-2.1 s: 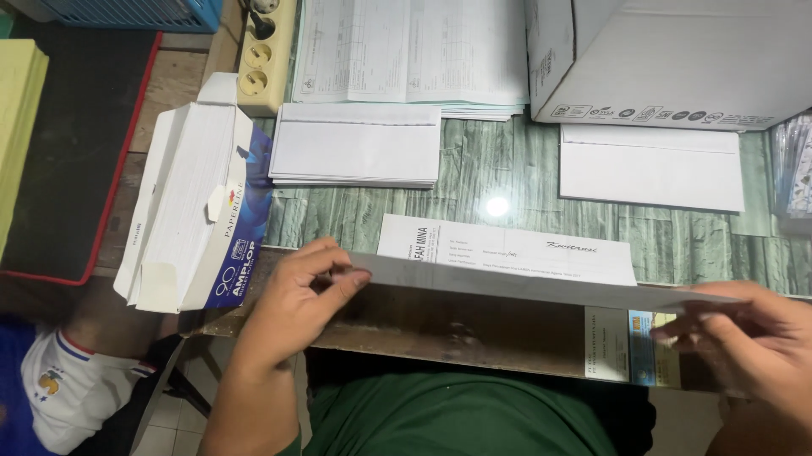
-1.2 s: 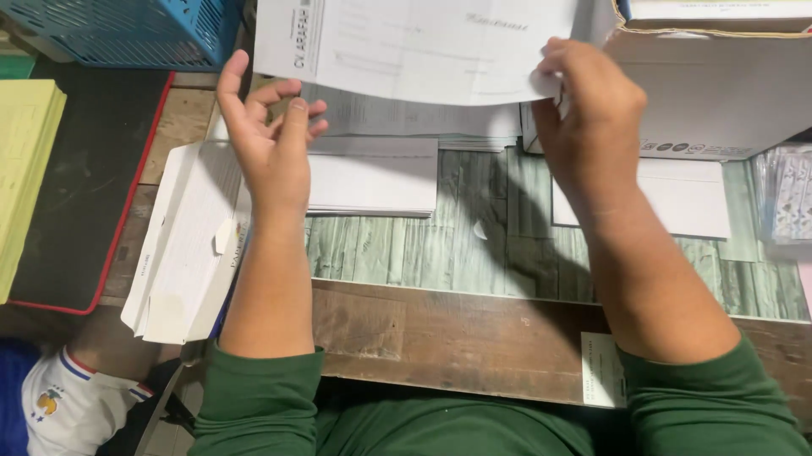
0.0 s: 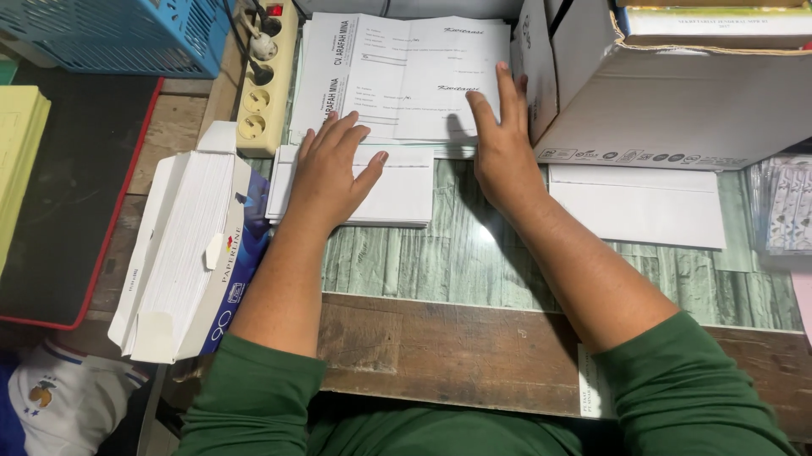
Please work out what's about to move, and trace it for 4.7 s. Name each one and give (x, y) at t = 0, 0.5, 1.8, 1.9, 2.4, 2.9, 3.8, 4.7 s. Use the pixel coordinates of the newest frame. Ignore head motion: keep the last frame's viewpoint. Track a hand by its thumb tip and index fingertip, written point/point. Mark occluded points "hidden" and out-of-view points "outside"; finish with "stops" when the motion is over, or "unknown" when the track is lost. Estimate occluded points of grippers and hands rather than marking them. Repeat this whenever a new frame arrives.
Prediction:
white envelope: (636, 206) (636, 206) (636, 206) (636, 206) (636, 206) (636, 201) (618, 195) (485, 225)
left hand: (381, 157)/(367, 133) (390, 155)/(364, 132) (400, 159)/(361, 132) (399, 160)/(361, 131) (401, 175)/(372, 139) (421, 194)/(424, 167) (446, 210)/(456, 195) (438, 215)/(460, 178)
right hand: (503, 140)/(469, 97) (469, 162)/(454, 126) (456, 172)/(442, 127) (456, 172)/(442, 126) (592, 225)/(572, 180) (623, 233)/(610, 203) (661, 204)/(651, 156) (510, 233)/(506, 227)

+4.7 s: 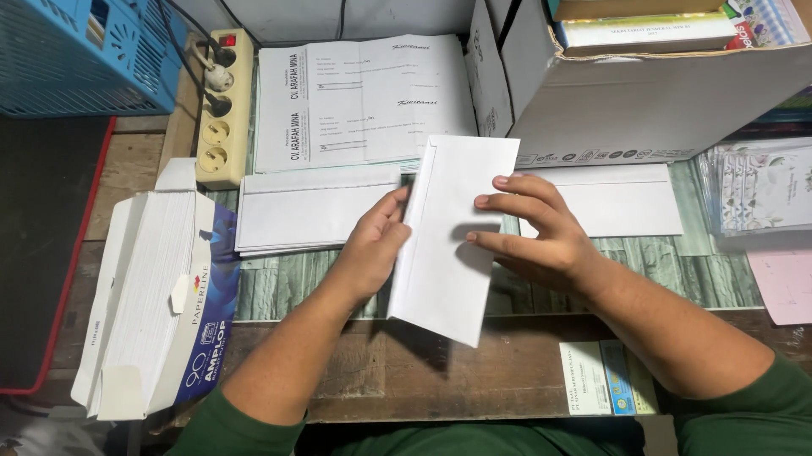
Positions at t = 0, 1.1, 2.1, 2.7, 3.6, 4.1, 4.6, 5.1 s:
white envelope: (453, 238) (471, 238) (497, 225) (481, 256) (463, 303) (462, 321) (538, 298) (530, 213)
paper form with printed grid: hidden hidden (397, 216) (399, 260) (363, 229) (356, 223) (417, 243) (443, 298)
left hand: (407, 232)/(425, 193) (440, 248)/(437, 252) (373, 209)/(396, 198) (387, 237)/(416, 230) (349, 217)/(380, 193) (339, 207)/(367, 182) (413, 238)/(428, 213) (451, 287)/(464, 276)
right hand: (477, 245)/(473, 238) (481, 243)/(472, 249) (509, 222)/(497, 219) (478, 237)/(465, 236) (503, 293)/(481, 275) (505, 326)/(456, 297) (564, 300)/(515, 310) (594, 207)/(585, 215)

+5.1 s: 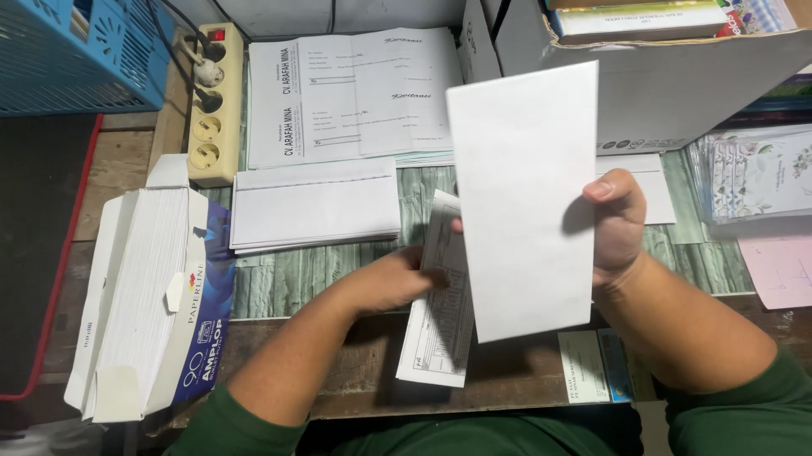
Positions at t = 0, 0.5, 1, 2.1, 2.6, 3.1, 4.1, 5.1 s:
white envelope: (527, 203) (447, 359) (421, 384) (359, 133) (308, 201) stops
paper form with printed grid: (440, 291) (463, 252) (450, 288) (445, 308) (444, 315) (444, 322) (472, 245) (474, 205)
left hand: (449, 279)/(461, 269) (442, 300)/(455, 302) (441, 294)/(448, 306) (453, 292)/(458, 296) (450, 300)/(421, 314) (441, 298)/(423, 290) (455, 256)/(439, 238) (405, 215)/(411, 195)
right hand: (590, 195)/(581, 204) (479, 296)/(421, 329) (467, 360)/(412, 387) (365, 200)/(378, 106) (314, 242)/(280, 161) (281, 244)/(269, 149) (512, 238)/(472, 227) (579, 190)/(519, 174)

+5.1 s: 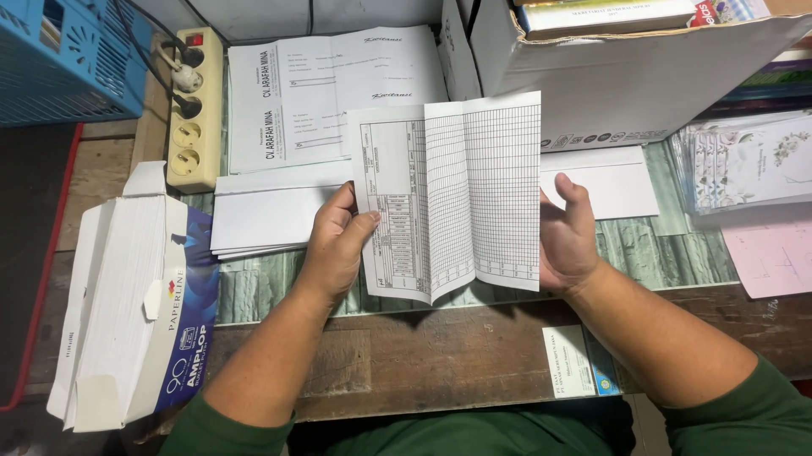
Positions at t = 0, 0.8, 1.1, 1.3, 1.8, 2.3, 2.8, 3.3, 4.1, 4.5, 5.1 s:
paper form with printed grid: (450, 200) (448, 230) (446, 241) (445, 242) (441, 245) (435, 243) (400, 334) (410, 335) (446, 327) (447, 330) (435, 330)
left hand: (380, 212)/(386, 192) (405, 236)/(407, 217) (406, 254)/(421, 230) (405, 248)/(421, 213) (425, 261)/(421, 207) (383, 272)/(346, 188) (373, 338)/(315, 268) (431, 375)/(430, 329) (459, 368)/(442, 306) (460, 367)/(449, 305) (451, 367)/(436, 304)
right hand: (553, 183)/(496, 168) (489, 235)/(485, 215) (488, 254)/(481, 229) (484, 252)/(477, 223) (479, 255)/(469, 202) (535, 247)/(536, 152) (546, 308)/(534, 236) (462, 348)/(454, 284) (550, 313)/(523, 285) (500, 328)/(492, 263) (484, 357)/(484, 262)

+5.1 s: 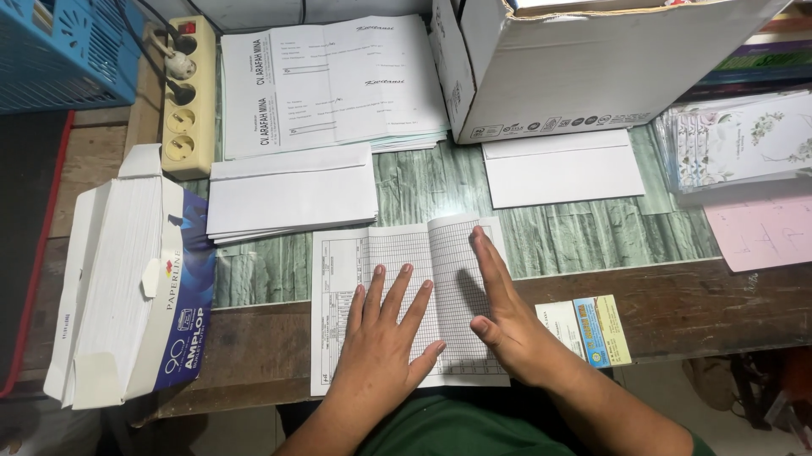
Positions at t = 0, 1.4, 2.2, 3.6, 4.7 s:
left hand: (445, 343)/(429, 282) (451, 344)/(409, 269) (450, 344)/(393, 266) (402, 339)/(330, 277) (441, 349)/(421, 273)
right hand: (476, 323)/(475, 237) (450, 332)/(465, 256) (451, 330)/(475, 253) (483, 326)/(519, 251) (428, 333)/(415, 265)

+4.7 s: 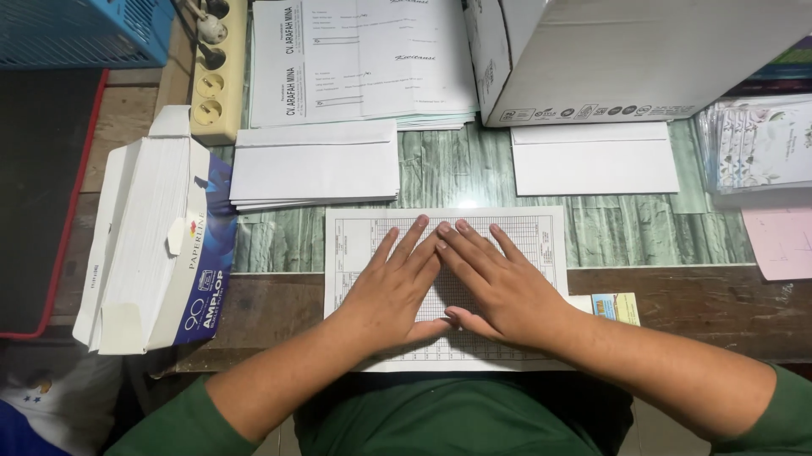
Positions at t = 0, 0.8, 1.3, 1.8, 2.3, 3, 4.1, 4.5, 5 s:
left hand: (455, 329)/(441, 253) (472, 346)/(450, 265) (467, 328)/(439, 233) (446, 314)/(397, 226) (443, 311)/(397, 227) (422, 301)/(379, 236) (472, 345)/(459, 267) (458, 349)/(428, 265) (424, 348)/(380, 263)
right hand: (443, 312)/(436, 244) (447, 325)/(442, 243) (446, 314)/(455, 231) (479, 295)/(502, 221) (492, 295)/(528, 221) (499, 293)/(530, 214) (457, 312)/(462, 249) (478, 316)/(491, 247) (520, 310)/(543, 241)

